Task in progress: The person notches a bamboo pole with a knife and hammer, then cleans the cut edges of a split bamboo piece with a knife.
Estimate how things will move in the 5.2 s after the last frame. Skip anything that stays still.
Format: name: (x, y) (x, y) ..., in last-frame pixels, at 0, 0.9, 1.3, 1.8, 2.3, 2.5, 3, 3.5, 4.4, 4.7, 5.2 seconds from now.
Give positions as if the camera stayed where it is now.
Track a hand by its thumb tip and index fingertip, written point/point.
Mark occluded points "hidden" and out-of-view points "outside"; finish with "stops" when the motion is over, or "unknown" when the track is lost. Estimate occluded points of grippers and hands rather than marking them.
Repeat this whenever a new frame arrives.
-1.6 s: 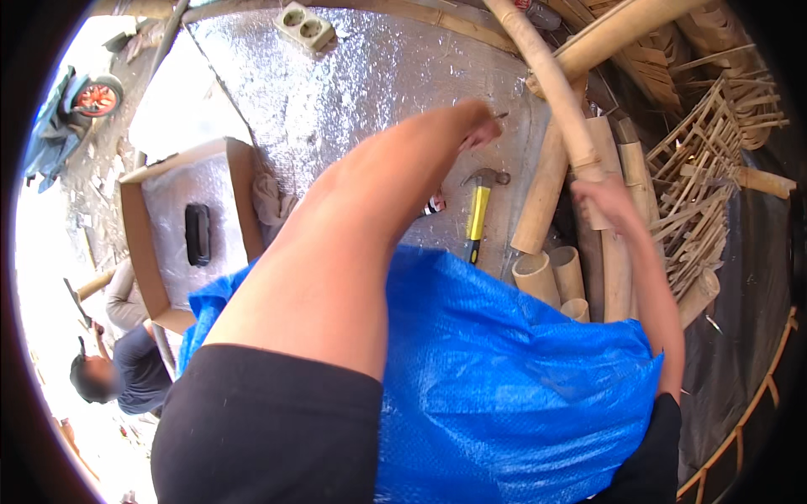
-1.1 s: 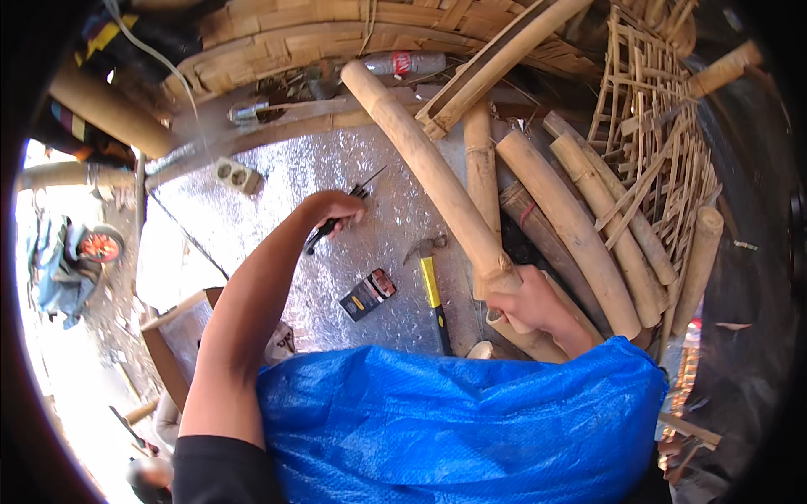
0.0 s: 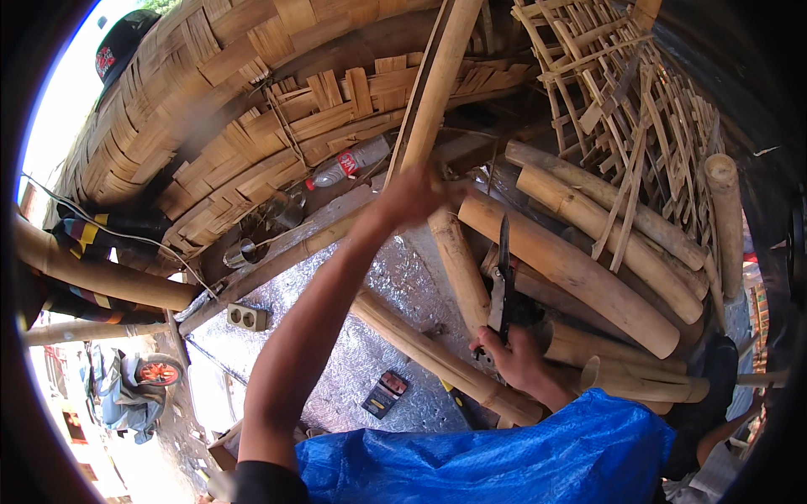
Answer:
long round bamboo pole: (422, 349) (422, 349) (422, 349) (422, 349) (422, 349) (422, 349) (484, 330) (451, 313) (468, 316) (462, 334) (352, 327)
black multi-tool knife: (501, 296) (487, 320) (369, 342) (339, 361) (369, 295) (411, 300) (485, 278) (478, 269) (499, 267) (491, 285) (379, 310)
split bamboo piece: (435, 82) (226, 216) (279, 345) (273, 358) (251, 355) (247, 358) (278, 347) (321, 343) (335, 334) (339, 349) (327, 366)
left hand: (475, 191)/(438, 188) (226, 232)/(220, 228) (272, 360)/(275, 356) (279, 366)/(277, 362) (247, 364)/(250, 365) (246, 365)/(246, 367) (281, 351)/(280, 350) (332, 352)/(332, 347) (341, 347)/(318, 325) (351, 356)/(327, 332) (370, 383)/(357, 357)
right hand: (479, 333)/(478, 339) (496, 357)/(504, 338) (387, 359)/(375, 322) (354, 376)/(344, 342) (377, 328)/(405, 308) (408, 341)/(444, 298) (488, 337)/(501, 297) (456, 327)/(476, 298) (460, 326)/(482, 299) (458, 344)/(478, 314) (346, 351)/(383, 333)

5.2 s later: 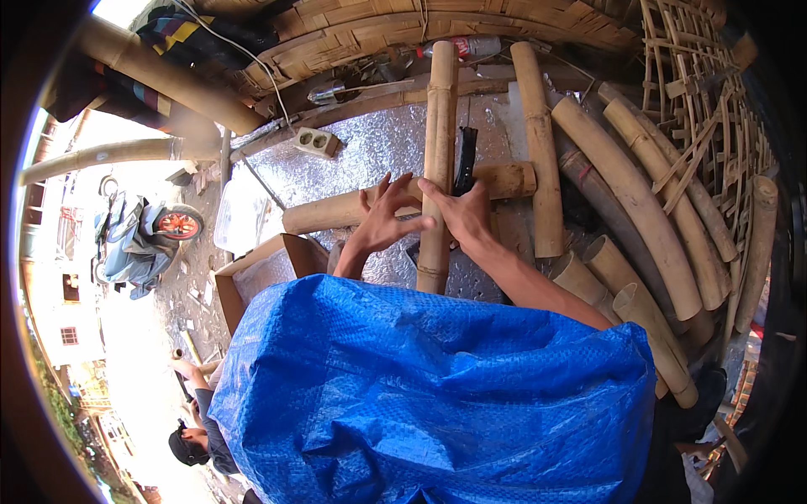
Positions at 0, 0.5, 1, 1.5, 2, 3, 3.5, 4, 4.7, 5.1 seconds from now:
long round bamboo pole: (438, 164) (406, 185) (409, 185) (407, 183) (415, 180) (407, 164) (393, 155) (386, 118) (411, 128) (460, 100)
black multi-tool knife: (464, 161) (512, 220) (512, 226) (516, 224) (499, 184) (462, 155) (450, 143) (456, 139) (485, 126) (475, 139)
left hand: (433, 224)/(421, 206) (413, 208)/(405, 181) (415, 202)/(408, 178) (414, 198)/(408, 175) (421, 194)/(417, 174) (414, 180)/(412, 173) (406, 172)/(421, 167) (409, 133)/(426, 122) (473, 153)/(471, 125) (488, 153)/(484, 138)
right hand: (421, 185)/(455, 190) (514, 233)/(523, 218) (518, 240)/(522, 214) (523, 240)/(528, 212) (512, 189)/(520, 171) (485, 138)/(488, 134) (436, 141)/(432, 106) (428, 187)/(449, 126) (442, 161)/(448, 112) (470, 121)/(475, 88)

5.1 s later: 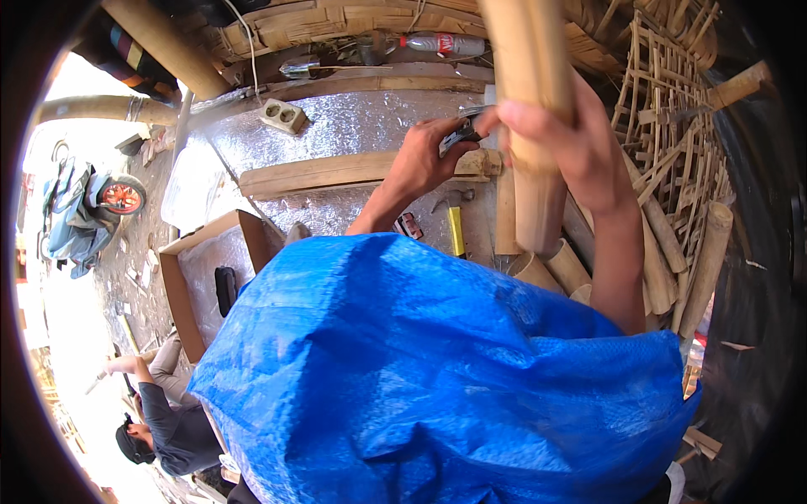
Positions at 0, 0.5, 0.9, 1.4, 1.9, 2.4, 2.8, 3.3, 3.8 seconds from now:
long round bamboo pole: (532, 88) (619, 151) (553, 172) (606, 177) (591, 182) (566, 164) (535, 136) (517, 124) (528, 129)
black multi-tool knife: (462, 131) (452, 107) (455, 110) (453, 114) (471, 118) (447, 108) (446, 85) (450, 83) (450, 80)
left hand: (472, 147)/(471, 131) (457, 134)/(450, 123) (459, 139)/(452, 125) (455, 142)/(450, 121) (468, 144)/(465, 126) (456, 131)/(460, 116) (482, 103)/(456, 109) (477, 96)/(459, 106) (472, 87)/(461, 95)
right hand: (509, 110)/(498, 82) (582, 178)/(567, 165) (528, 200)/(520, 199) (570, 197)/(553, 201) (523, 226)/(515, 223) (539, 202)/(529, 201) (516, 206)/(514, 203) (503, 186)/(499, 196) (530, 238)/(523, 203)

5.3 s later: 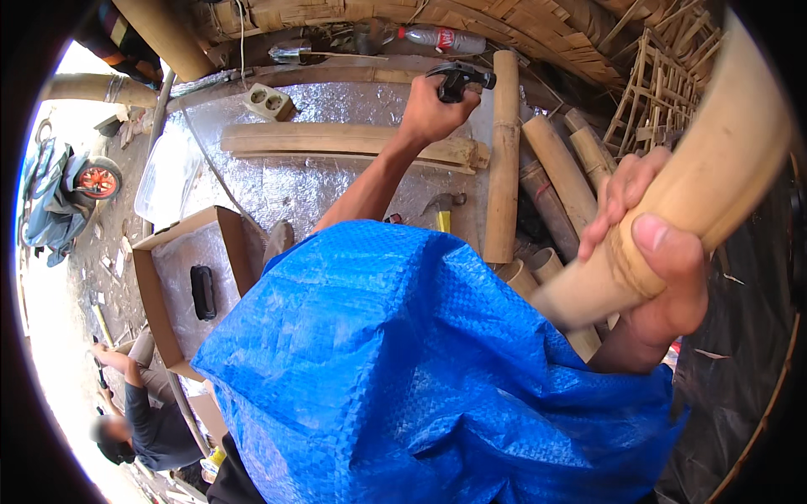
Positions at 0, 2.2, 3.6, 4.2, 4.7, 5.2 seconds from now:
long round bamboo pole: (700, 195) (544, 169) stops
black multi-tool knife: (454, 83) (432, 82) (471, 99) (450, 98) (435, 94) (451, 101)
yellow-handled claw hammer: (444, 222) (638, 136) (551, 143) (597, 139) (492, 158) (614, 132)
left hand: (473, 91)/(460, 99) (458, 97)/(442, 102) (474, 111)/(466, 107) (462, 116)/(445, 116) (473, 111)/(464, 105) (467, 113)/(460, 110)
right hand: (625, 209)/(617, 179) (604, 200)/(567, 245) (572, 189)/(543, 229) (580, 200)/(544, 254) (547, 194)/(529, 245) (568, 191)/(543, 235)

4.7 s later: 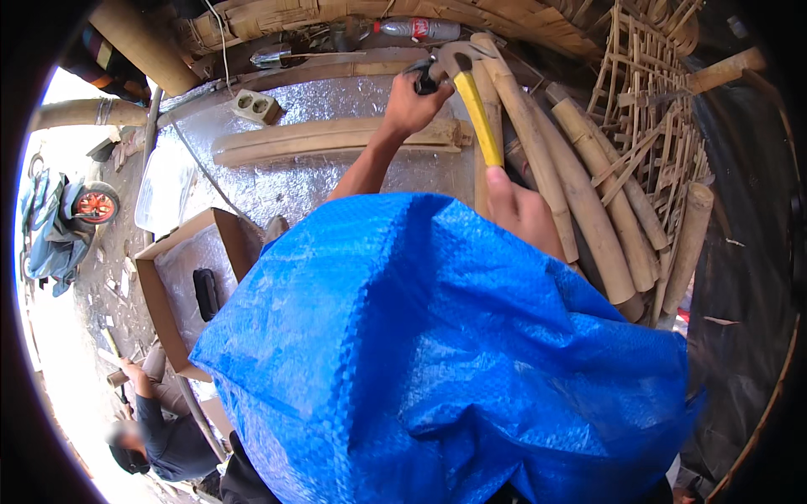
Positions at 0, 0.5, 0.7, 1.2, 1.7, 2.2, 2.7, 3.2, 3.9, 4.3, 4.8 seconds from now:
black multi-tool knife: (426, 78) (442, 84) (434, 90) (451, 104) (359, 216) (343, 258) (387, 163) (394, 94) (373, 116) (375, 119) (373, 129)
split bamboo piece: (340, 137) (340, 137) (340, 137) (355, 110) (364, 147) (344, 157) (445, 31) outside (491, 12) (502, 8) (500, 17)
yellow-handled claw hammer: (484, 132) (600, 95) (505, 141) (536, 203) (483, 138) (362, 121) (522, 32) (553, 37) (646, 21) (456, 141) (453, 95)
left hand: (464, 92)/(456, 87) (458, 94)/(452, 92) (453, 99)/(442, 99) (466, 123)/(452, 124) (386, 209)/(377, 206) (345, 273)/(348, 238) (415, 183)/(375, 197) (400, 119)/(358, 117) (378, 123)/(370, 114) (378, 128)/(371, 120) (373, 132)/(367, 127)
right hand: (539, 160)/(526, 213) (558, 154)/(538, 201) (513, 176)/(507, 217) (532, 224)/(522, 260) (452, 172)/(476, 198) (346, 174)/(378, 161) (445, 89)/(493, 95) (461, 63)/(505, 75) (620, 12)/(610, 75) (456, 150)/(471, 180) (466, 115)/(482, 140)

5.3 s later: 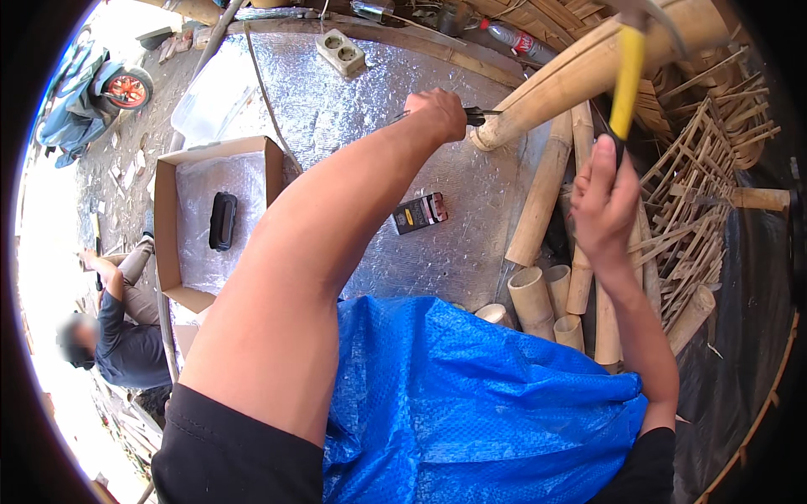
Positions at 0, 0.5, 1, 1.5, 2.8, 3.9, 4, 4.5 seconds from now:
split bamboo piece: (593, 63) (611, 63) (571, 78) (569, 81) (549, 78) (581, 70) (575, 66) (580, 78)
yellow-handled claw hammer: (623, 107) (534, 158) (593, 105) (534, 161) (562, 102) (517, 168) (515, 159) (597, 151)
left hand: (454, 123)/(445, 114) (458, 123)/(451, 114) (447, 132)/(438, 122) (456, 136)/(447, 124) (453, 140)/(443, 131) (451, 142)/(439, 129) (446, 144)/(435, 131) (455, 146)/(444, 135)
right hand: (584, 150)/(569, 174) (542, 177)/(544, 197) (558, 144)/(552, 178) (545, 173)/(546, 196) (559, 141)/(549, 157) (516, 200)/(512, 218) (520, 200)/(512, 219) (553, 200)/(531, 226)

